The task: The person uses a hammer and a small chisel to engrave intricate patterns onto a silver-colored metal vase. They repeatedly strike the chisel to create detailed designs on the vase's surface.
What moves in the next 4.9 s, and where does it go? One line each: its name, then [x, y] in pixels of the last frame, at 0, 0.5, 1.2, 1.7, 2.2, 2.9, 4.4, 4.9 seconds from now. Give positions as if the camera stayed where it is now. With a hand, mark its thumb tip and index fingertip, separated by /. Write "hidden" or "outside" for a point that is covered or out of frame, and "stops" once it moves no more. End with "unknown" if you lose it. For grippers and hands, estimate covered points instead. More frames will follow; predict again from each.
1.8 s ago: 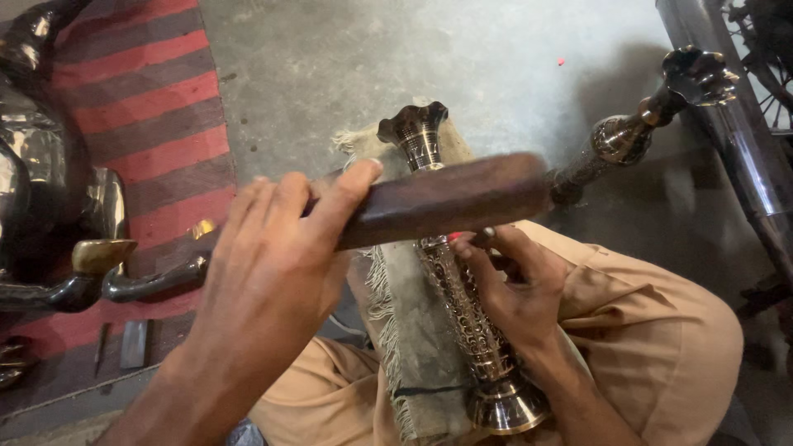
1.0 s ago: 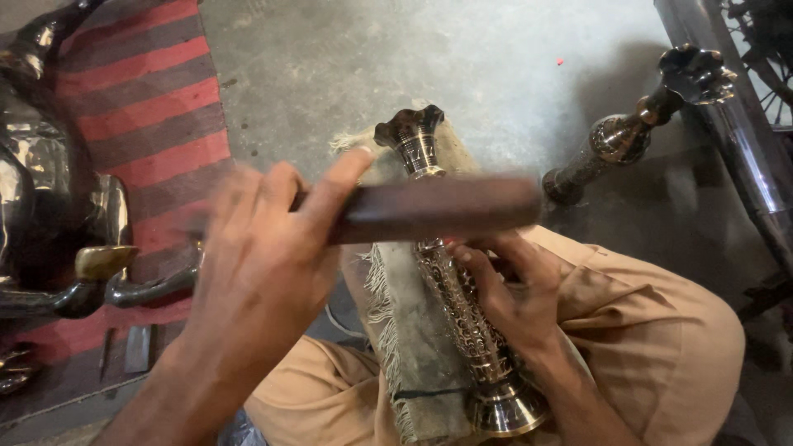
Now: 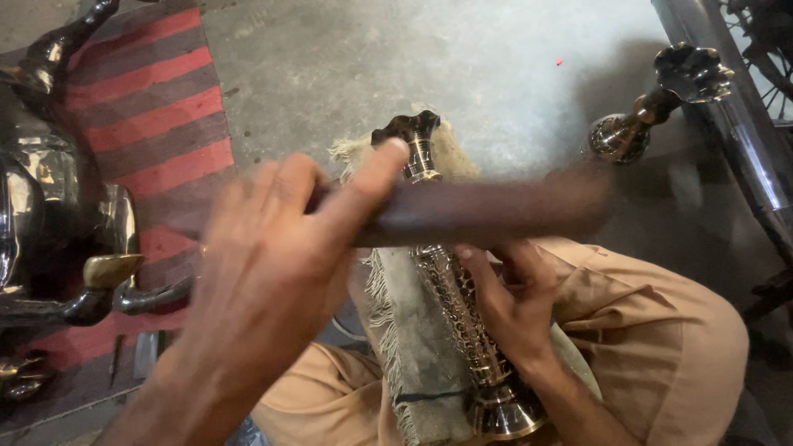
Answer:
dark wooden mallet stick: [390, 217] [362, 284] [365, 254] [331, 263] [357, 249] [355, 238] [338, 322] [352, 302]
small chisel with red band: hidden [468, 244] hidden hidden hidden [452, 248] [432, 252] [441, 245]
left hand: [357, 219]/[401, 154] [402, 309]/[382, 270] [340, 266]/[370, 201] [331, 266]/[365, 210] [336, 253]/[363, 199] [314, 246]/[358, 194] [385, 351]/[358, 324] [359, 342]/[326, 292]
right hand: [470, 249]/[467, 233] [472, 261]/[467, 234] [472, 254]/[472, 243] [474, 259]/[473, 238] [470, 257]/[465, 243] [468, 258]/[460, 236] [448, 271]/[426, 248] [452, 262]/[432, 236]

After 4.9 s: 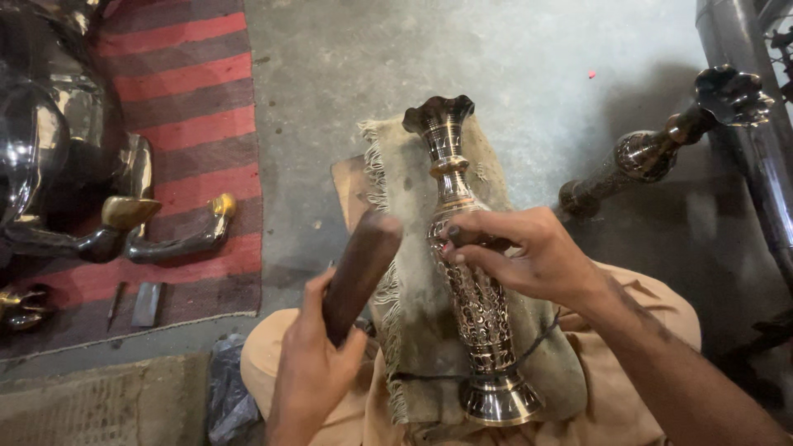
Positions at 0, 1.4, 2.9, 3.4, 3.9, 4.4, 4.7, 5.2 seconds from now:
dark wooden mallet stick: [356, 282] [358, 257] [335, 237] [337, 278] [331, 224] [349, 256] [351, 244] [358, 251]
left hand: [357, 322]/[332, 269] [331, 277]/[349, 220] [335, 273]/[315, 203] [389, 312]/[361, 260] [337, 279]/[309, 215] [328, 283]/[336, 224] [345, 281]/[328, 213] [332, 281]/[341, 222]
right hand: [461, 257]/[444, 228] [470, 249]/[456, 234] [461, 251]/[445, 228] [470, 245]/[453, 212] [465, 248]/[452, 229] [465, 251]/[450, 234] [466, 254]/[451, 235] [463, 253]/[450, 241]

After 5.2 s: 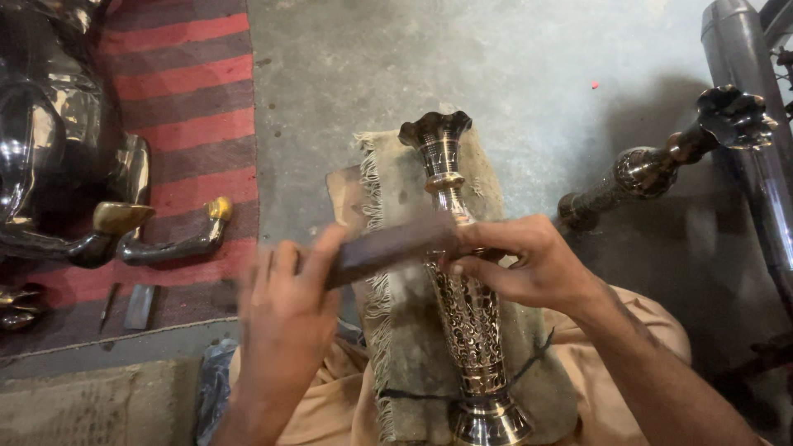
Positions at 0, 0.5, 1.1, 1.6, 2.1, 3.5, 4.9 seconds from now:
dark wooden mallet stick: [353, 260] [351, 254] [348, 248] [296, 277] [342, 250] [334, 226] [341, 227]
small chisel with red band: [446, 258] [446, 253] [446, 250] [447, 231] [445, 237] [444, 244] [443, 234]
left hand: [326, 289]/[337, 231] [326, 279]/[333, 218] [324, 258]/[342, 211] [337, 307]/[308, 255] [325, 297]/[313, 232] [326, 273]/[302, 208] [313, 266]/[319, 194]
right hand: [460, 264]/[447, 252] [462, 265]/[447, 252] [459, 258]/[442, 233] [461, 251]/[450, 225] [454, 252]/[439, 227] [455, 260]/[440, 231] [451, 251]/[437, 223]

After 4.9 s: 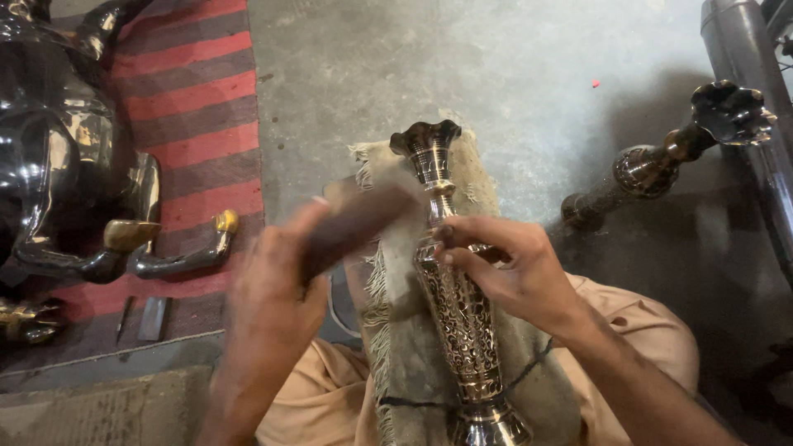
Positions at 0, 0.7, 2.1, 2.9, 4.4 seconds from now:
dark wooden mallet stick: [341, 235] [304, 298] [323, 247] [323, 246] [274, 320]
small chisel with red band: [444, 239] [447, 234] [434, 244] [431, 251] [501, 220]
left hand: [315, 275]/[317, 205] [361, 327]/[322, 278] [294, 268]/[315, 207] [294, 268]/[316, 211] [348, 337]/[310, 296]
right hand: [452, 256]/[437, 229] [451, 254]/[439, 228] [444, 252]/[429, 233] [439, 254]/[422, 240] [494, 228]/[492, 211]

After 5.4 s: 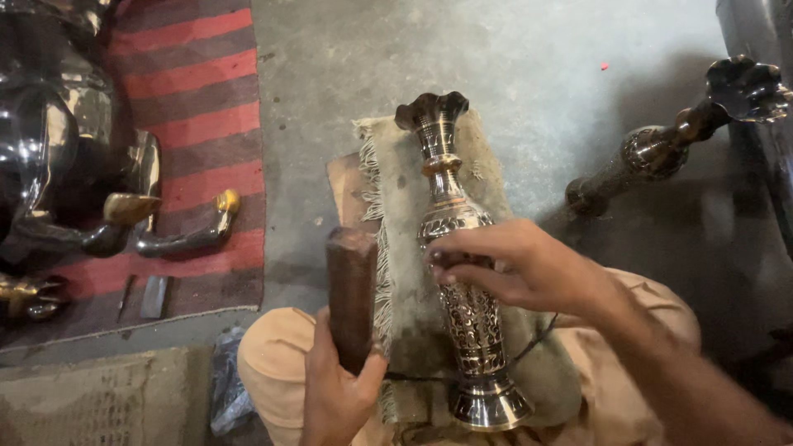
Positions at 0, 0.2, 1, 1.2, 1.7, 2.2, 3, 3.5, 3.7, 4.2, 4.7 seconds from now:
dark wooden mallet stick: [352, 301] [346, 326] [363, 282] [355, 279] [340, 278] [355, 284] [329, 278] [356, 277] [338, 269] [346, 283] [335, 296]
small chisel with red band: [437, 263] [430, 255] [434, 248] [432, 250] [434, 252] [440, 255] [431, 254] [434, 250] [433, 243] [421, 252] [535, 206]
left hand: [375, 349]/[357, 313] [375, 367]/[351, 327] [353, 325]/[332, 260] [351, 322]/[325, 258] [350, 315]/[310, 259] [346, 316]/[336, 258] [343, 306]/[305, 248] [338, 311]/[333, 246] [350, 312]/[317, 249] [336, 317]/[324, 257] [339, 332]/[314, 284]
right hand: [453, 281]/[428, 253] [447, 276]/[421, 250] [452, 265]/[436, 258] [450, 264]/[431, 255] [453, 267]/[429, 249] [455, 268]/[435, 259] [453, 269]/[427, 248] [449, 267]/[435, 257] [448, 261]/[427, 235] [442, 270]/[420, 257] [532, 208]/[527, 191]

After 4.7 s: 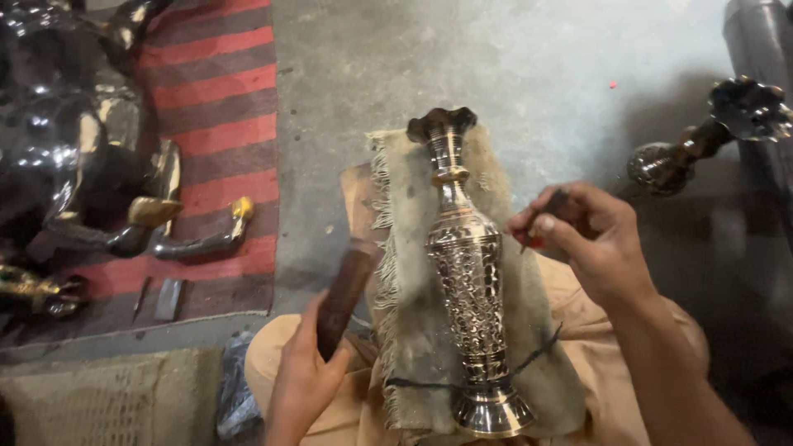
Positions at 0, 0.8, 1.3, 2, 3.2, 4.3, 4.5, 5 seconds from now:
dark wooden mallet stick: [343, 304] [348, 342] [348, 355] [404, 267] [393, 265] [405, 252] [400, 249] [398, 261]
small chisel with red band: [543, 219] [543, 284] [490, 271] [496, 268] hidden hidden hidden [506, 264]
left hand: [346, 340]/[323, 291] [546, 440]/[558, 410] [445, 354]/[436, 322] [368, 312]/[369, 241] [359, 264]/[385, 220] [375, 272]/[377, 211] [365, 262]/[381, 204] [410, 314]/[394, 264]
right hand: [540, 221]/[534, 205] [539, 287]/[539, 261] [493, 290]/[490, 257] [502, 287]/[502, 259] [510, 281]/[508, 263] [496, 288]/[489, 265] [498, 287]/[492, 265] [508, 286]/[503, 254]

